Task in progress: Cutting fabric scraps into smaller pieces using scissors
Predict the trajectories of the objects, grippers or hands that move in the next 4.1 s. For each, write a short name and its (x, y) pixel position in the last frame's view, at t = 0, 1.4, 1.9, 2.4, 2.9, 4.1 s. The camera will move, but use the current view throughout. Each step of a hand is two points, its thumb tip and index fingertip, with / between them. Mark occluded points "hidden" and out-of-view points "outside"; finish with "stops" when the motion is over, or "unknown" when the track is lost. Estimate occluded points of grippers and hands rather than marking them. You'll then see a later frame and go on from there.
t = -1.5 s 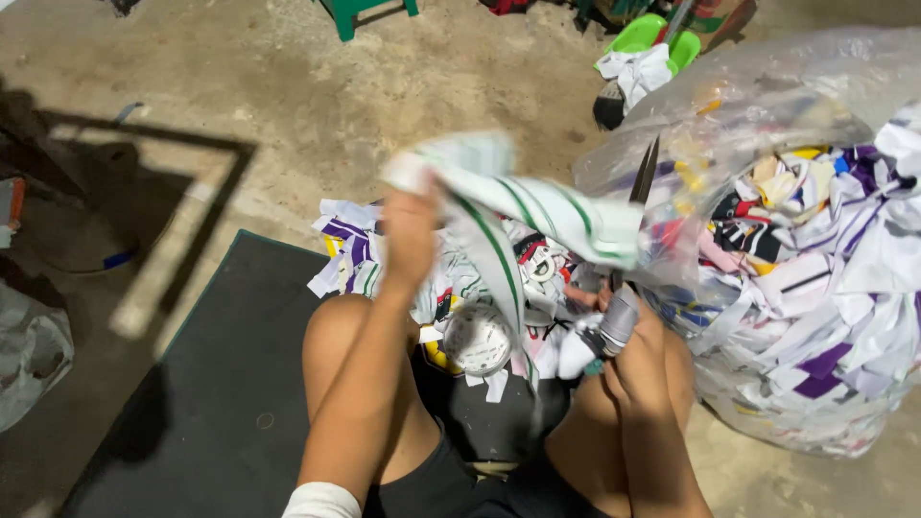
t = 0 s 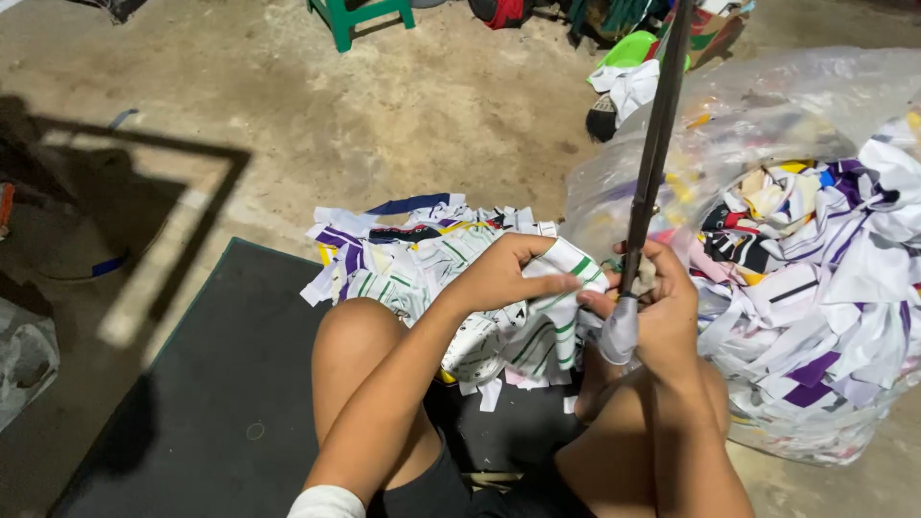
large scissors with cloth-wrapped handles: (640, 216) (700, 244) (585, 348) (554, 352) (562, 346) (550, 326)
white fabric scrap with green stripes: (550, 299) (502, 257) (473, 230) (459, 218) (486, 227) (513, 262)
left hand: (576, 286)/(586, 270) (500, 209)/(501, 223) (456, 181)/(467, 184) (439, 177)/(444, 200) (476, 198)/(471, 234) (515, 230)/(510, 258)
right hand: (579, 298)/(622, 247) (647, 339)/(652, 265) (593, 390)/(561, 353) (571, 410)/(533, 370) (570, 434)/(544, 356) (561, 393)/(531, 337)

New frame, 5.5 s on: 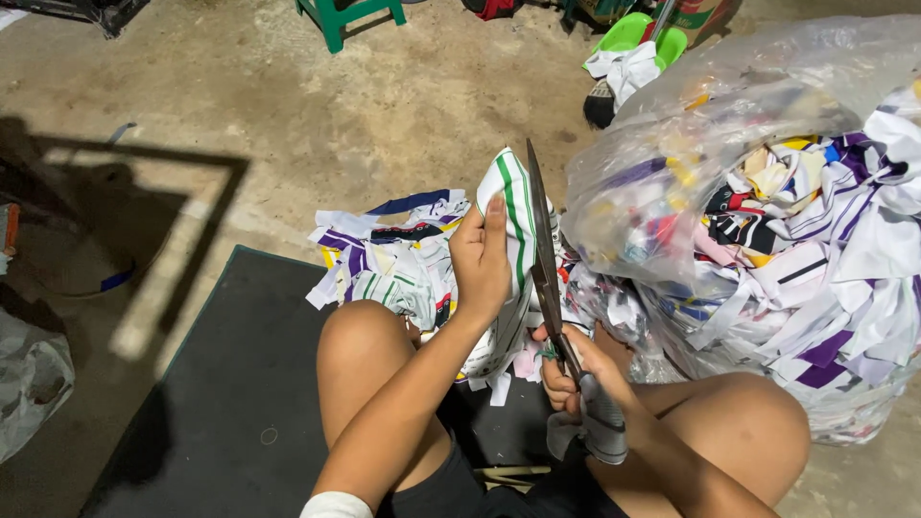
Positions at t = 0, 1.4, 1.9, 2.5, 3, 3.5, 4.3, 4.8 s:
large scissors with cloth-wrapped handles: (553, 309) (539, 316) (537, 317) (543, 319) (571, 329) (600, 344) (605, 313) (639, 233)
white fabric scrap with green stripes: (511, 242) (498, 220) (491, 221) (493, 217) (457, 241) (444, 220) (501, 273) (561, 308)
left hand: (496, 204)/(505, 233) (473, 206)/(496, 224) (469, 208)/(485, 243) (469, 201)/(485, 233) (410, 160)/(407, 196) (442, 176)/(448, 182) (504, 216)/(509, 181) (577, 247)/(586, 209)
right hand: (551, 357)/(537, 343) (545, 364)/(521, 346) (539, 375)/(523, 346) (550, 368)/(526, 344) (627, 385)/(557, 355) (647, 414)/(587, 373) (613, 387)/(587, 329) (587, 309)/(619, 258)

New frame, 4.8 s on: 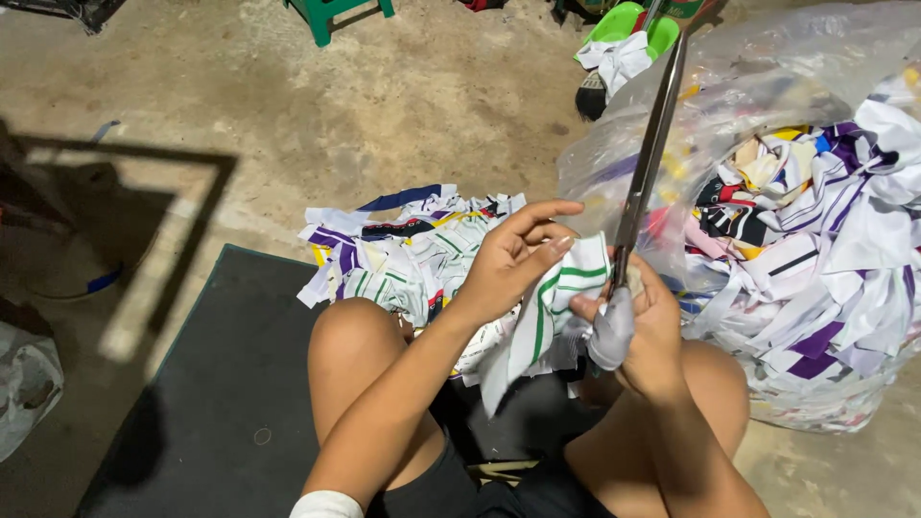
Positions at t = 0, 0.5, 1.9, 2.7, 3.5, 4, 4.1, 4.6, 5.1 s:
large scissors with cloth-wrapped handles: (629, 227) (610, 214) (706, 206) (580, 337) (548, 343) (564, 331) (567, 331) (558, 338) (551, 339)
white fabric scrap with green stripes: (550, 305) (534, 310) (533, 294) (455, 234) (469, 238) (506, 250) (509, 250) (486, 274) (472, 248)
left hand: (564, 243)/(574, 203) (552, 279)/(544, 287) (542, 246)/(533, 267) (411, 167)/(435, 188) (439, 186)/(465, 169) (480, 209)/(505, 185) (486, 215)/(514, 203) (476, 199)/(466, 228) (430, 192)/(444, 210)
right hand: (577, 305)/(609, 253) (572, 294)/(598, 240) (605, 282)/(659, 224) (602, 426)/(568, 360) (567, 441)/(541, 353) (571, 426)/(547, 348) (574, 432)/(549, 345) (563, 432)/(557, 338) (582, 389)/(543, 347)

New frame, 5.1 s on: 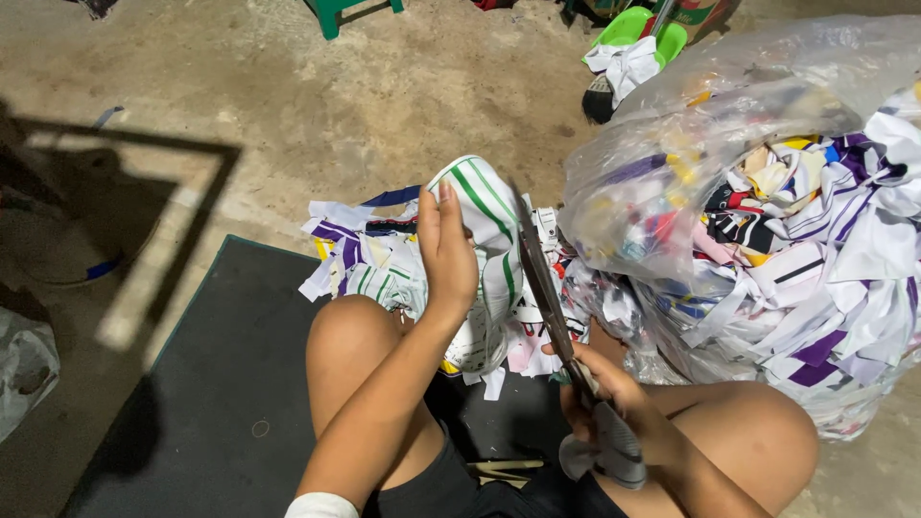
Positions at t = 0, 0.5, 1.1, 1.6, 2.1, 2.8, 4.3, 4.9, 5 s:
large scissors with cloth-wrapped handles: (560, 338) (563, 330) (569, 330) (565, 321) stops
white fabric scrap with green stripes: (486, 245) (514, 247) (529, 253) (527, 239) (526, 245) (523, 241) (525, 250) (511, 255) (503, 257)
left hand: (446, 187)/(459, 206) (481, 207)/(471, 183) (506, 216)/(505, 215) (504, 216)/(506, 211) (499, 213)/(502, 210) (495, 211)/(500, 209) (497, 213)/(502, 212) (494, 205)/(482, 252) (496, 192)/(471, 242)
right hand: (591, 389)/(551, 346) (572, 409)/(540, 346) (573, 435)/(545, 344) (561, 423)/(543, 341) (562, 409)/(542, 351) (559, 403)/(547, 364) (564, 400)/(548, 363) (579, 377)/(553, 358) (585, 379)/(547, 355)

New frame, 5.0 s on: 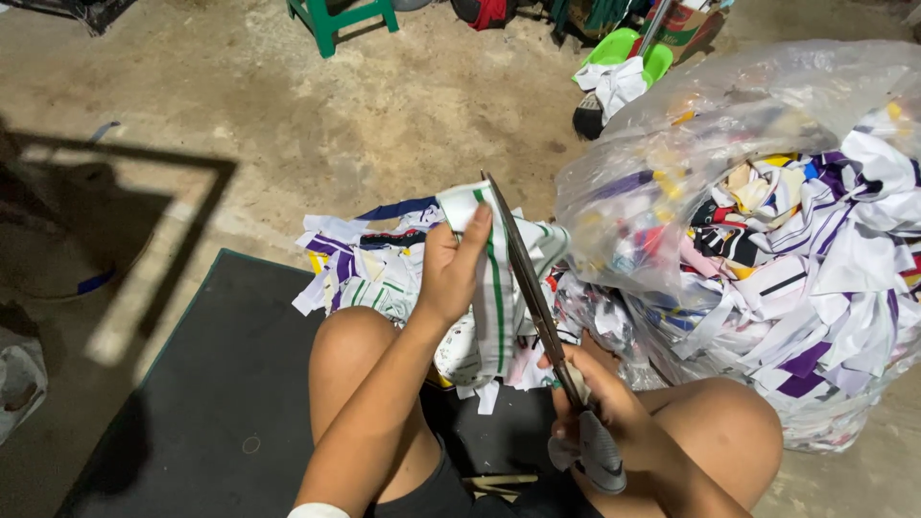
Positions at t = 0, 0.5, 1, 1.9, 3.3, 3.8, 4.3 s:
large scissors with cloth-wrapped handles: (548, 335) (562, 333) (657, 235) (669, 185) (580, 309) (541, 345) (549, 344)
white fabric scrap with green stripes: (494, 273) (452, 251) (524, 297) (525, 294) (478, 261) (447, 249) (468, 251)
left hand: (486, 211)/(463, 259) (413, 170)/(432, 183) (533, 257)/(553, 264) (514, 241)/(522, 252) (447, 191)/(460, 189) (410, 184)/(426, 204) (435, 195)/(450, 163)
right hand: (575, 392)/(538, 368) (583, 403)/(554, 362) (598, 313)/(622, 259) (590, 251)/(656, 221) (604, 390)/(595, 316) (585, 425)/(554, 358) (581, 399)/(563, 354)

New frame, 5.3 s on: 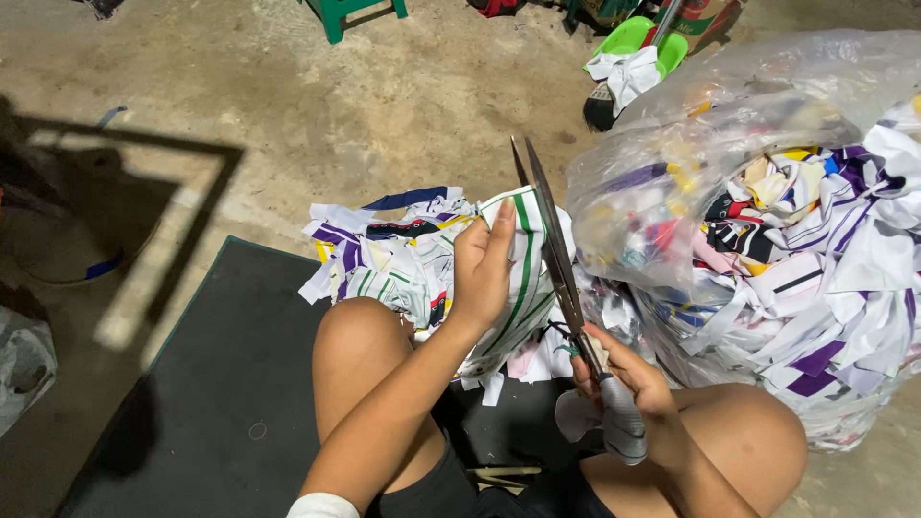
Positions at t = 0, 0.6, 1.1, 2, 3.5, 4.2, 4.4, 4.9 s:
large scissors with cloth-wrapped handles: (570, 305) (573, 305) (569, 305) (557, 306) (552, 302) (593, 306) (668, 267) (616, 183)
white fabric scrap with green stripes: (522, 270) (530, 265) (526, 266) (518, 267) (518, 268) (514, 267) (509, 272) (542, 298)
left hand: (508, 209)/(490, 254) (537, 221)/(534, 190) (529, 217)/(512, 245) (511, 206)/(483, 255) (508, 205)/(485, 251) (506, 200)/(529, 211) (514, 198)/(533, 210) (582, 253)/(590, 245)
right hand: (591, 383)/(588, 327) (605, 380)/(589, 325) (596, 381)/(585, 326) (575, 382)/(570, 332) (581, 382)/(564, 328) (608, 377)/(575, 334) (619, 381)/(626, 286) (571, 264)/(614, 223)

